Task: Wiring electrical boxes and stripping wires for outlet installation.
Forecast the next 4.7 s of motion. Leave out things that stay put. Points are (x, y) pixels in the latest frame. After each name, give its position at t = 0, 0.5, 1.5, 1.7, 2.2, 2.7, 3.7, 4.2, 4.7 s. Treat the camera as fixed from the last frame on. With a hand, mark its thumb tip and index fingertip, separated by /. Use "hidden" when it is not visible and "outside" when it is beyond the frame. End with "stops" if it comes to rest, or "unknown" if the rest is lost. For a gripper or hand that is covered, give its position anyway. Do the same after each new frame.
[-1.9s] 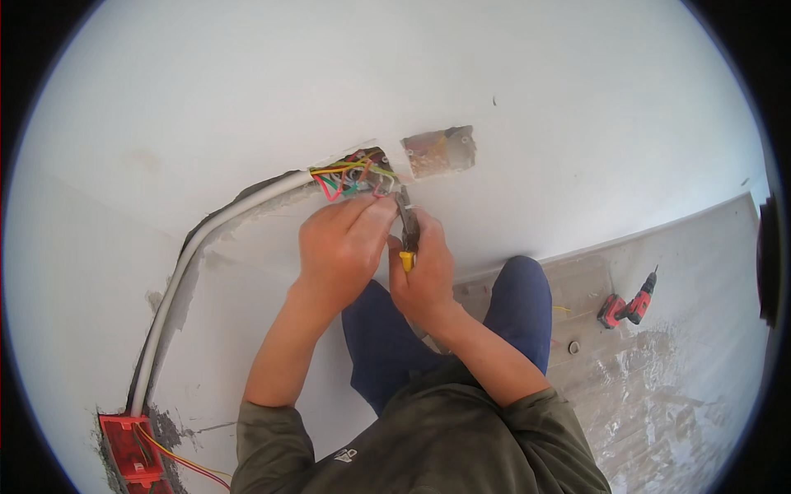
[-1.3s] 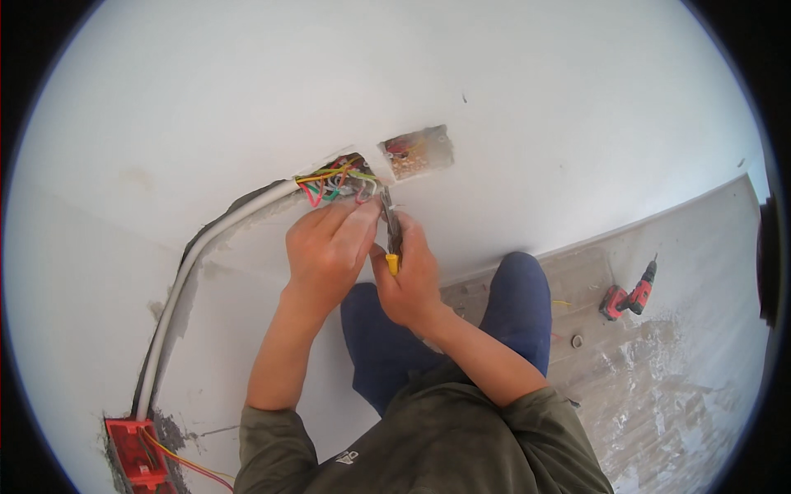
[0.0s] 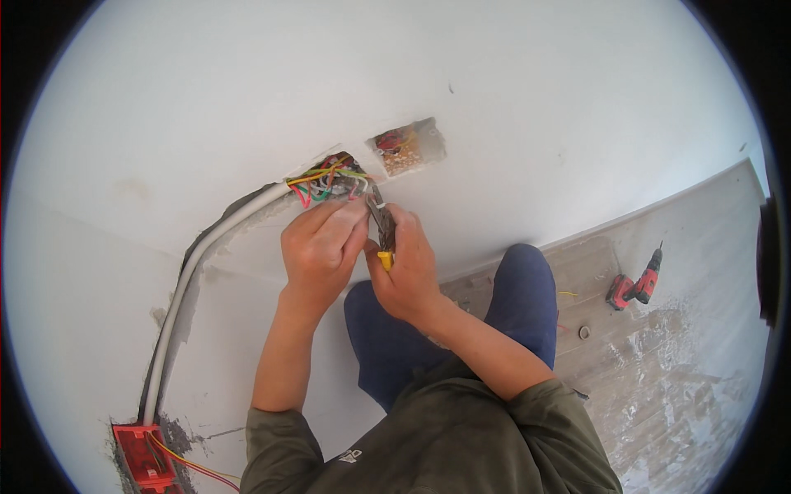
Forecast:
yellow-handled wire stripper: (386, 236) (386, 230) (401, 238) (410, 238) (411, 235) (415, 241) (513, 257) (469, 271) (457, 257)
bunch of colored electrical wires: (341, 185) (341, 184) (337, 186) (338, 183) (339, 182) (339, 185) (335, 195) (357, 191) (362, 193)
left hand: (362, 218)/(363, 205) (365, 216)/(363, 205) (395, 228)/(370, 195) (400, 222)/(372, 209) (398, 227)/(365, 222) (407, 226)/(366, 232) (335, 249)/(333, 226) (351, 228)/(353, 203) (393, 235)/(391, 221)
right hand: (371, 245)/(386, 206) (380, 243)/(390, 205) (386, 249)/(390, 218) (390, 261)/(387, 232) (397, 249)/(405, 211) (394, 268)/(391, 231) (490, 263)/(497, 232) (461, 275)/(459, 233) (449, 265)/(450, 225)

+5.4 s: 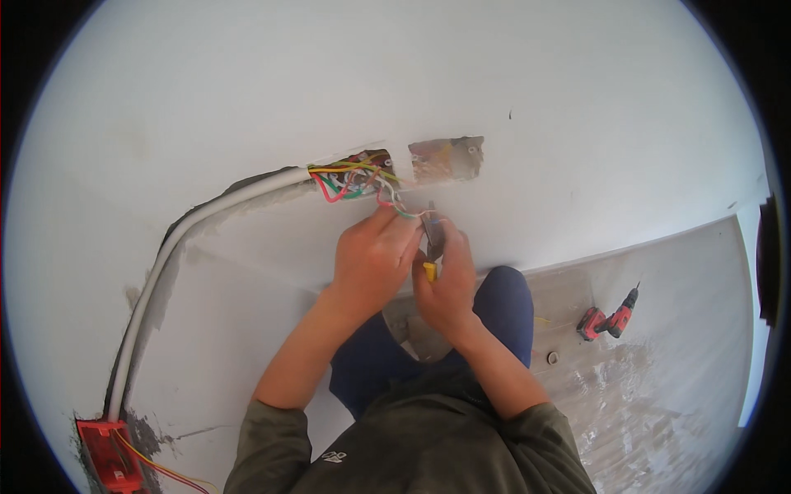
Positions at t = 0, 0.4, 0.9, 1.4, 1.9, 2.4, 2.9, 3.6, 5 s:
yellow-handled wire stripper: (433, 246) (429, 245) (429, 253) (510, 259) (548, 312) (522, 288) (474, 210) (445, 252) (430, 278)
bunch of colored electrical wires: (377, 189) (373, 192) (372, 190) (368, 192) (382, 194) (386, 191) (396, 192) stops
left hand: (416, 231)/(421, 216) (412, 230)/(416, 217) (426, 246)/(413, 217) (425, 265)/(392, 251) (398, 226)/(415, 224) (383, 231)/(403, 235) (374, 225)/(388, 219) (387, 231)/(405, 230) (370, 217)/(393, 228)
right hand: (422, 256)/(439, 215) (423, 254)/(439, 213) (416, 254)/(426, 223) (490, 258)/(498, 239) (560, 302)/(549, 285) (538, 258)/(521, 264) (441, 187)/(430, 166) (416, 232)/(418, 230) (404, 251)/(406, 250)

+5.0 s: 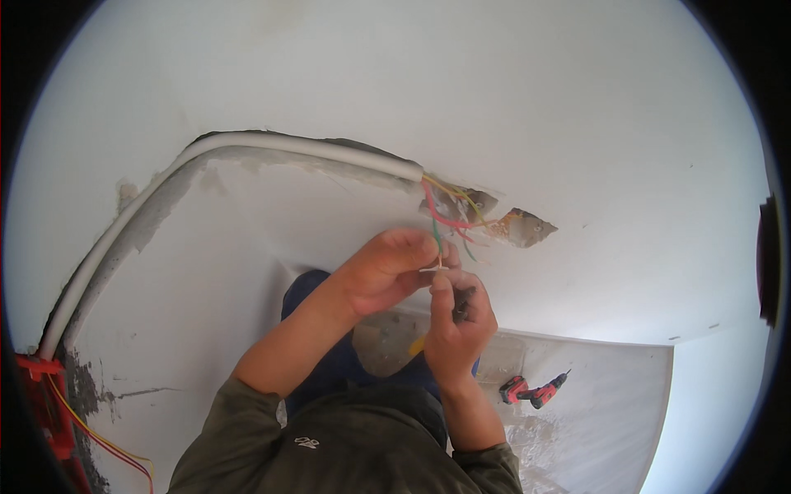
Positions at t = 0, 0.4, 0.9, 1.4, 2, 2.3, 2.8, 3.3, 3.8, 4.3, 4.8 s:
yellow-handled wire stripper: (452, 311) (484, 322) (487, 288) (510, 265) (466, 285) (432, 313) (510, 289) (518, 291) (465, 298) (471, 295) (512, 295)
bunch of colored electrical wires: (446, 228) (447, 227) (450, 225) (455, 222) (460, 221) (464, 222) (463, 223) (461, 223) (465, 224) stops
left hand: (429, 238)/(440, 255) (428, 242)/(435, 262) (430, 240)/(425, 261) (436, 236)/(439, 248) (441, 238)/(438, 258) (435, 234)/(446, 253) (438, 235)/(446, 249) (436, 235)/(440, 252) (428, 247)/(440, 233) (431, 244)/(450, 230) (434, 247)/(447, 235)
right hand: (438, 279)/(440, 279) (462, 290)/(465, 279) (449, 283)/(450, 266) (449, 280)/(443, 251) (442, 260)/(455, 261) (454, 249)/(453, 266) (451, 278)/(453, 260) (456, 270)/(457, 247) (456, 263)/(460, 258) (462, 264)/(468, 262) (479, 274)/(479, 273)

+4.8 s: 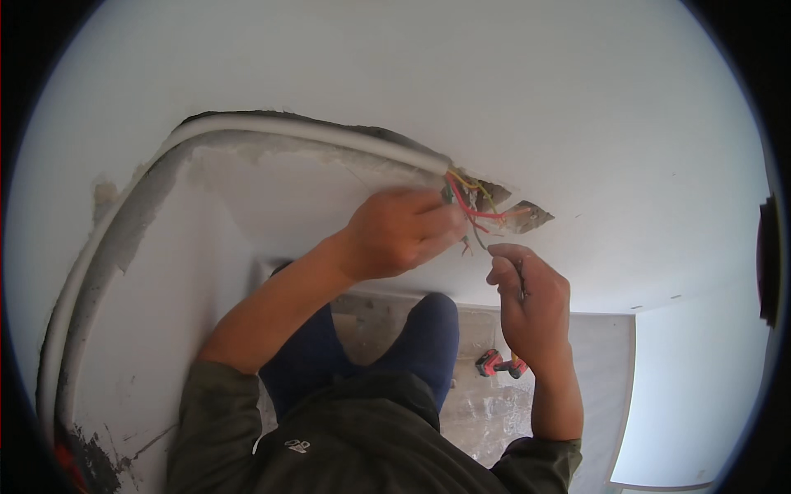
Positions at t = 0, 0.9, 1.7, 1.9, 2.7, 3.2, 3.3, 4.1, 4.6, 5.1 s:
yellow-handled wire stripper: (520, 280) (507, 280) (431, 308) (455, 323) (463, 354) (458, 418) (459, 413) stops
red and black pliers: hidden hidden hidden (425, 427) (425, 427) (425, 427) (425, 427) (457, 402) (458, 327) (456, 310)
bunch of colored electrical wires: (471, 216) (472, 217) (434, 192) (435, 194) (350, 153) (341, 132) (351, 135) (433, 205) (438, 206) (443, 208)
left hand: (443, 237)/(458, 225) (432, 239)/(453, 225) (420, 226)/(432, 204) (411, 242)/(400, 184) (338, 161)/(344, 178) (337, 151)/(339, 150) (343, 152)/(347, 150) (431, 213)/(425, 227) (435, 219)/(434, 225) (439, 222)/(439, 226)
right hand: (490, 262)/(488, 261) (481, 276)/(489, 257) (437, 231)/(420, 242) (430, 228)/(411, 244) (426, 273)/(408, 293) (431, 418)/(433, 410) (429, 414)/(434, 406) (456, 399)/(449, 404) (467, 356)/(427, 339) (457, 330)/(420, 325)

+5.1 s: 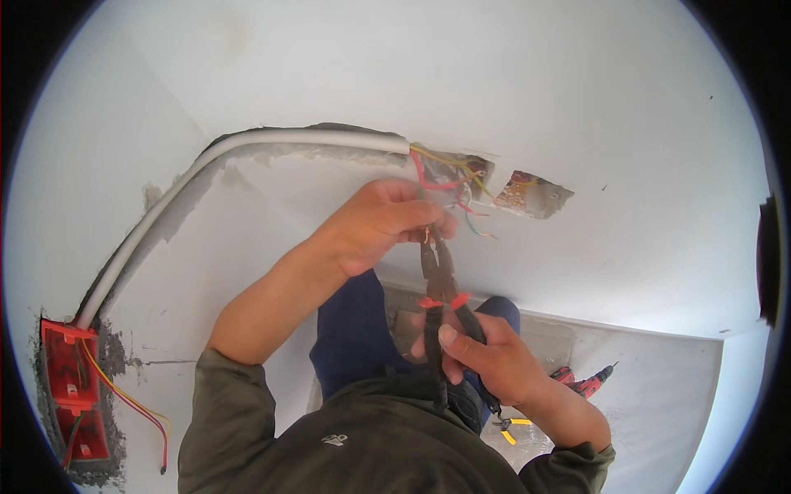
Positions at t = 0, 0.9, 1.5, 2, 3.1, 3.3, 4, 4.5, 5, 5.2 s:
red and black pliers: (444, 300) (438, 307) (478, 285) (443, 300) (491, 275) (476, 286) (500, 283) (491, 278) (443, 300) (475, 299)
bunch of colored electrical wires: (442, 193) (451, 194) (458, 190) (462, 185) stops
left hand: (436, 207)/(444, 212) (441, 205)/(455, 222) (449, 205)/(463, 226) (450, 202)/(467, 223) (452, 210)/(462, 232) stops
right hand: (443, 323)/(421, 316) (463, 335)/(416, 320) (488, 317)/(501, 298) (472, 318)/(445, 327) (509, 300)/(509, 270) (488, 304)/(477, 301) (509, 310)/(524, 266) (508, 307)/(525, 272) (480, 325)/(424, 317) (484, 327)/(470, 297)

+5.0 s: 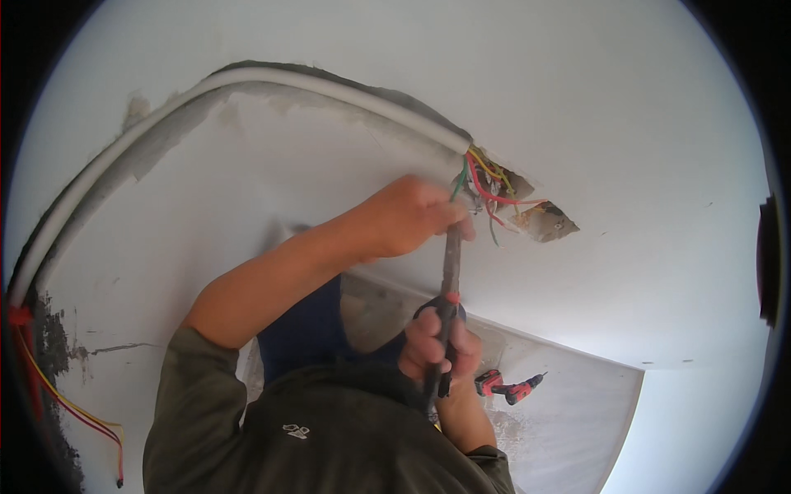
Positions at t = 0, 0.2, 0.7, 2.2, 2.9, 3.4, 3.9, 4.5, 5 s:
red and black pliers: (450, 300) (476, 303) (492, 283) (459, 303) (478, 287) (459, 306) (435, 301) (462, 294) (449, 297)
right hand: (471, 326)/(415, 313) (474, 329)/(454, 298) (492, 310)/(498, 288) (487, 319)/(442, 325) (473, 311)/(470, 299) (448, 326)/(431, 331) (436, 321)/(410, 297) (449, 311)/(454, 283) (448, 313)/(427, 306)

